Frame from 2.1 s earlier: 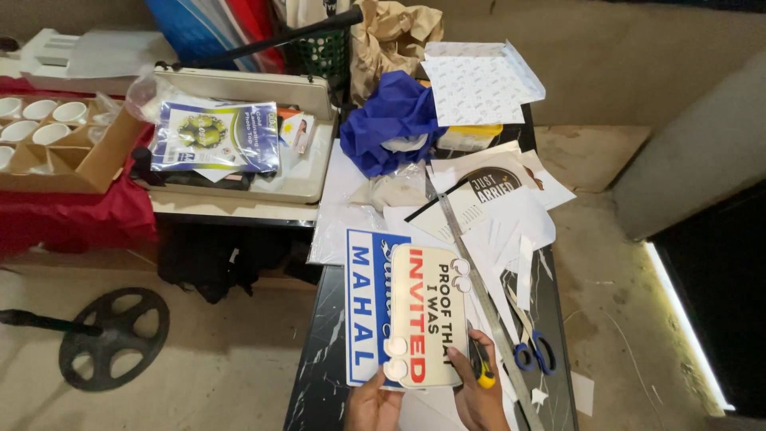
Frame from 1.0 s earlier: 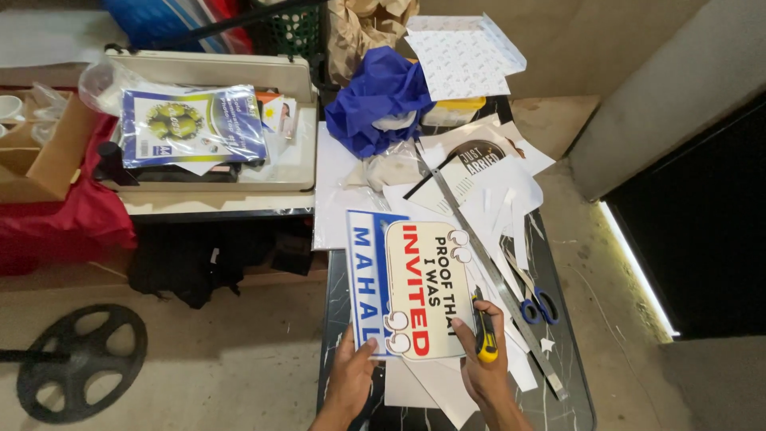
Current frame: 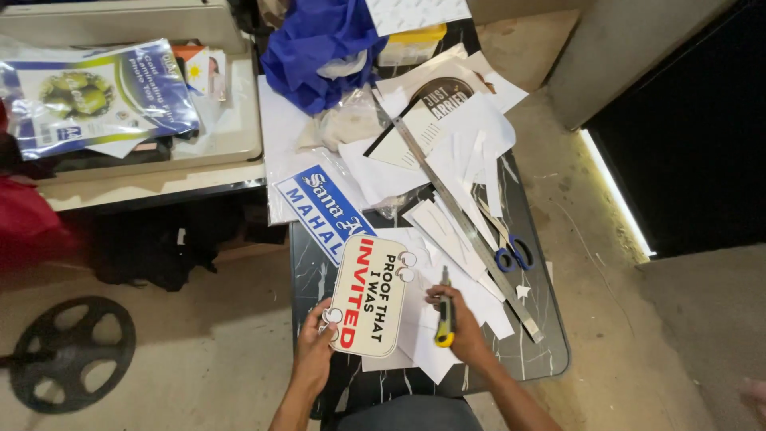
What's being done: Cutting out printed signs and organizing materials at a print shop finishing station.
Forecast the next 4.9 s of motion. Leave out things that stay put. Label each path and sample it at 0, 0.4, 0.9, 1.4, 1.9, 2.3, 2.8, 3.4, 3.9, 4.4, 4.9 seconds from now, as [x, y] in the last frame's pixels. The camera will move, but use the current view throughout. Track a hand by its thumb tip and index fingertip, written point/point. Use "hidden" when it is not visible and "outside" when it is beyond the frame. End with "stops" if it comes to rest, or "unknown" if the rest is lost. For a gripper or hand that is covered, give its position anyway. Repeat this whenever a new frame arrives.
cream 'Proof that I was invited' sign: [370, 296] [388, 307] [390, 299] [394, 297] [386, 300] [381, 284] stops
yellow and black utility knife: [445, 316] [457, 279] [456, 257] stops
off-white wiping cloth: [348, 121] [348, 121] [348, 121] [346, 129] [479, 184] [458, 278] [444, 278] [435, 275] stops
left hand: [337, 324]/[334, 303] [350, 311]/[355, 292] [346, 297]/[350, 297] [339, 299]/[349, 299] [338, 285]/[341, 288] [385, 302]/[371, 276] stops
right hand: [430, 330]/[434, 290] [474, 295]/[449, 276] [405, 194]/[400, 180] [371, 128]/[375, 124] [476, 152]/[482, 142] [399, 303]/[406, 286] [392, 272]/[384, 261] [392, 276]/[384, 265] [394, 278]/[384, 267] [396, 272]/[388, 262] [395, 272]/[384, 260]

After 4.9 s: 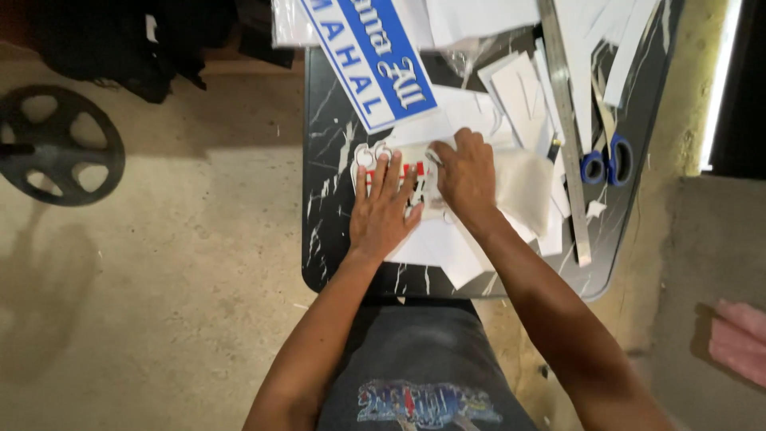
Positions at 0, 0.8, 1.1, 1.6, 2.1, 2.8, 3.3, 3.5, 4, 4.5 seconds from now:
off-white wiping cloth: [515, 186] [519, 207] [529, 202] [480, 211] [476, 207] [459, 186] [461, 168] [467, 165] [457, 163] [457, 171]
left hand: [419, 205]/[413, 167] [417, 205]/[412, 167] [376, 209]/[368, 169] [370, 221]/[362, 185] [369, 222]/[350, 177] [373, 226]/[347, 177] [375, 222]/[363, 200] stops
right hand: [443, 164]/[433, 146] [454, 194]/[443, 176] [454, 175]/[460, 157] [397, 208]/[399, 199] [384, 218]/[373, 211] [378, 191]/[362, 176] [379, 156]/[363, 137] [386, 130]/[380, 107] [372, 165]/[361, 145] [381, 178]/[366, 157]

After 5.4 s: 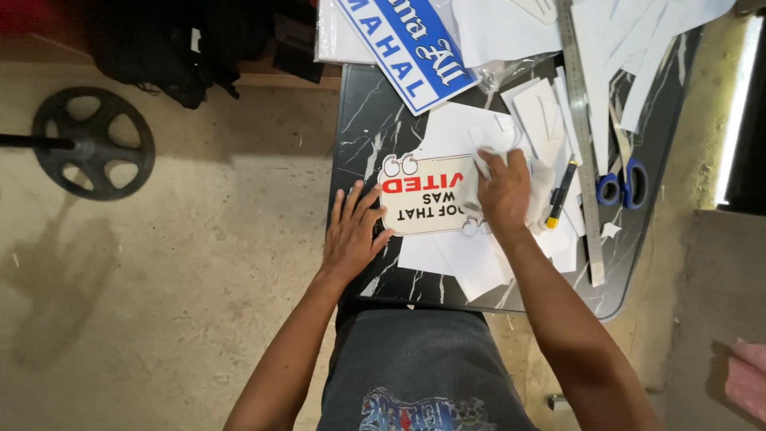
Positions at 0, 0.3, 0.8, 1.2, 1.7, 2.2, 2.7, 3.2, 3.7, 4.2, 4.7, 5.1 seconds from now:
cream 'Proof that I was invited' sign: [439, 194] [440, 200] [442, 197] [442, 194] [443, 192] [435, 200] [430, 197] [448, 177] [487, 183] [485, 193] [487, 195] [516, 156]
blue 'Sana All Mahal' sign: [406, 41] [406, 41] [406, 41] [406, 41] [406, 41] [406, 41] [406, 41] [406, 41] [406, 41] [415, 38] [322, 112] [335, 211]
off-white wiping cloth: [533, 192] [521, 238] [488, 216] [534, 202] [557, 239] [539, 299] stops
left hand: [391, 233]/[381, 214] [388, 233]/[380, 213] [389, 232]/[382, 211] [390, 230]/[381, 210] [400, 216]/[389, 184] [406, 195]/[394, 166] [412, 243]/[412, 231] [390, 207]/[396, 193] [374, 156]/[378, 148] [401, 72]/[389, 79] [357, 143]/[359, 130] [372, 197]/[372, 177]
right hand: [482, 175]/[477, 150] [470, 241]/[468, 216] [406, 236]/[396, 217] [483, 202]/[482, 180] [532, 194]/[542, 179] [446, 258]/[444, 258] [499, 216]/[490, 198] [521, 189]/[509, 183] [543, 203]/[527, 196] [545, 208]/[528, 200] [549, 205]/[528, 196] [579, 193]/[560, 173]

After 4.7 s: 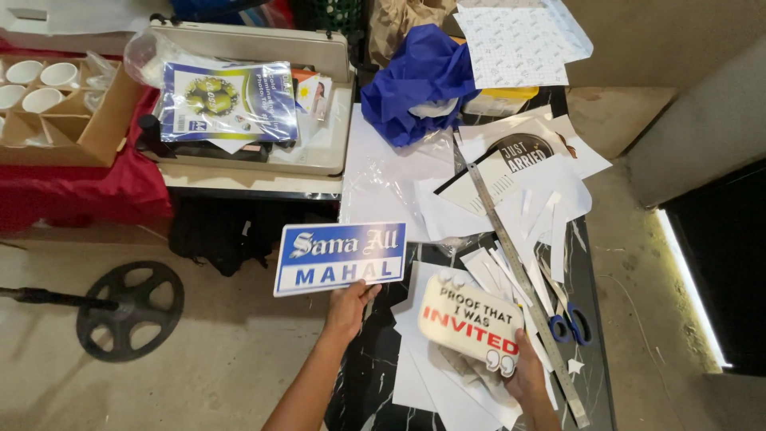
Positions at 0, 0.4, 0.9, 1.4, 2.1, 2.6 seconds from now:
cream 'Proof that I was invited' sign: [470, 323] [480, 292] [462, 274] [449, 245] [434, 306] [455, 314]
blue 'Sana All Mahal' sign: [340, 257] [345, 300] [373, 310] [418, 329] [364, 307] [391, 334]
left hand: [363, 280]/[365, 272] [372, 318]/[372, 303] [392, 333]/[395, 323] [426, 355]/[430, 344] [407, 338]/[410, 323] [344, 347]/[364, 320]
right hand: [521, 331]/[505, 324] [531, 316]/[517, 301] [525, 289]/[510, 277] [508, 251]/[495, 245] [485, 321]/[478, 314] [502, 322]/[499, 308]

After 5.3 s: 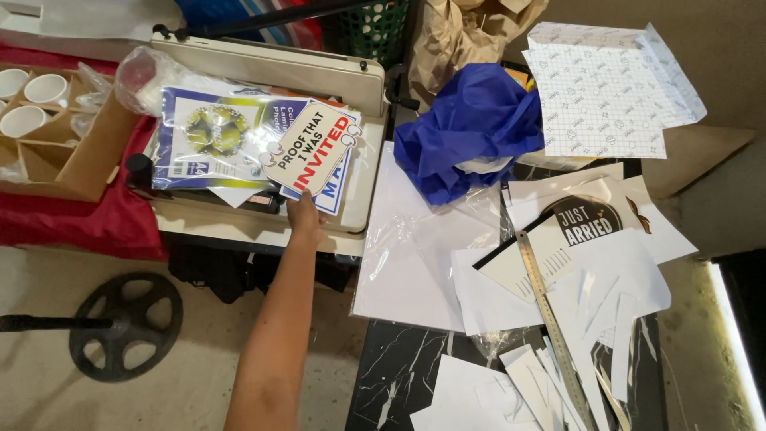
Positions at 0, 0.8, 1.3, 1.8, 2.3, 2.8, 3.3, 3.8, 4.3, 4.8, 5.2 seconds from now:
plastic-wrapped pack of white sheets: [429, 249] [429, 249] [429, 249] [438, 240] [471, 247] [453, 264] [362, 415] outside outside outside outside
left hand: [305, 189]/[307, 189] [335, 298]/[326, 316] [363, 302]/[351, 292] [351, 275]/[350, 274] [360, 244]/[356, 236] [326, 248]/[318, 243] [178, 419]/[184, 389] outside outside/[313, 412] outside/[333, 414] outside/[341, 430]

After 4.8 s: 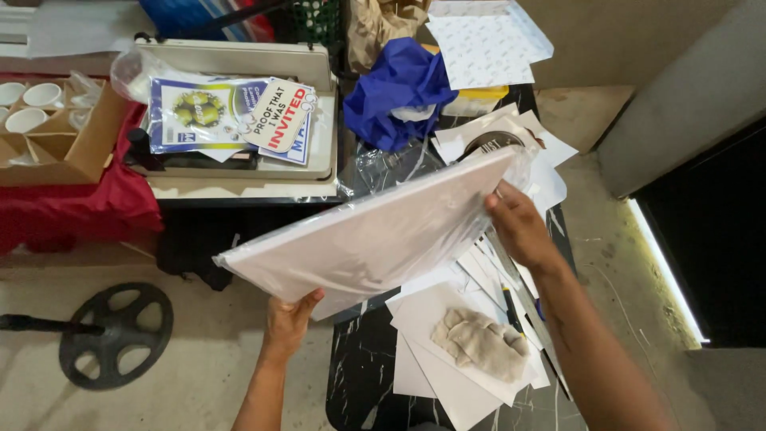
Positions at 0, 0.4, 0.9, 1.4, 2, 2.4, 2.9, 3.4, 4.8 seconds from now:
plastic-wrapped pack of white sheets: [373, 233] [391, 248] [386, 298] [378, 302] [382, 294] [387, 255] [410, 248] [376, 247] [372, 245]
left hand: [317, 294]/[319, 283] [327, 309]/[327, 302] [350, 333]/[355, 320] [343, 326]/[358, 316] [328, 325]/[352, 312] [337, 310]/[338, 290] [337, 314]/[336, 296] [337, 326]/[337, 318] [335, 329]/[337, 317]
right hand: [492, 203]/[476, 190] [511, 175]/[485, 182] [518, 218]/[513, 214] [490, 240]/[473, 215] [460, 306]/[434, 271] [511, 300]/[500, 309] [441, 259]/[431, 239] [391, 253]/[375, 237] [365, 253]/[369, 239]

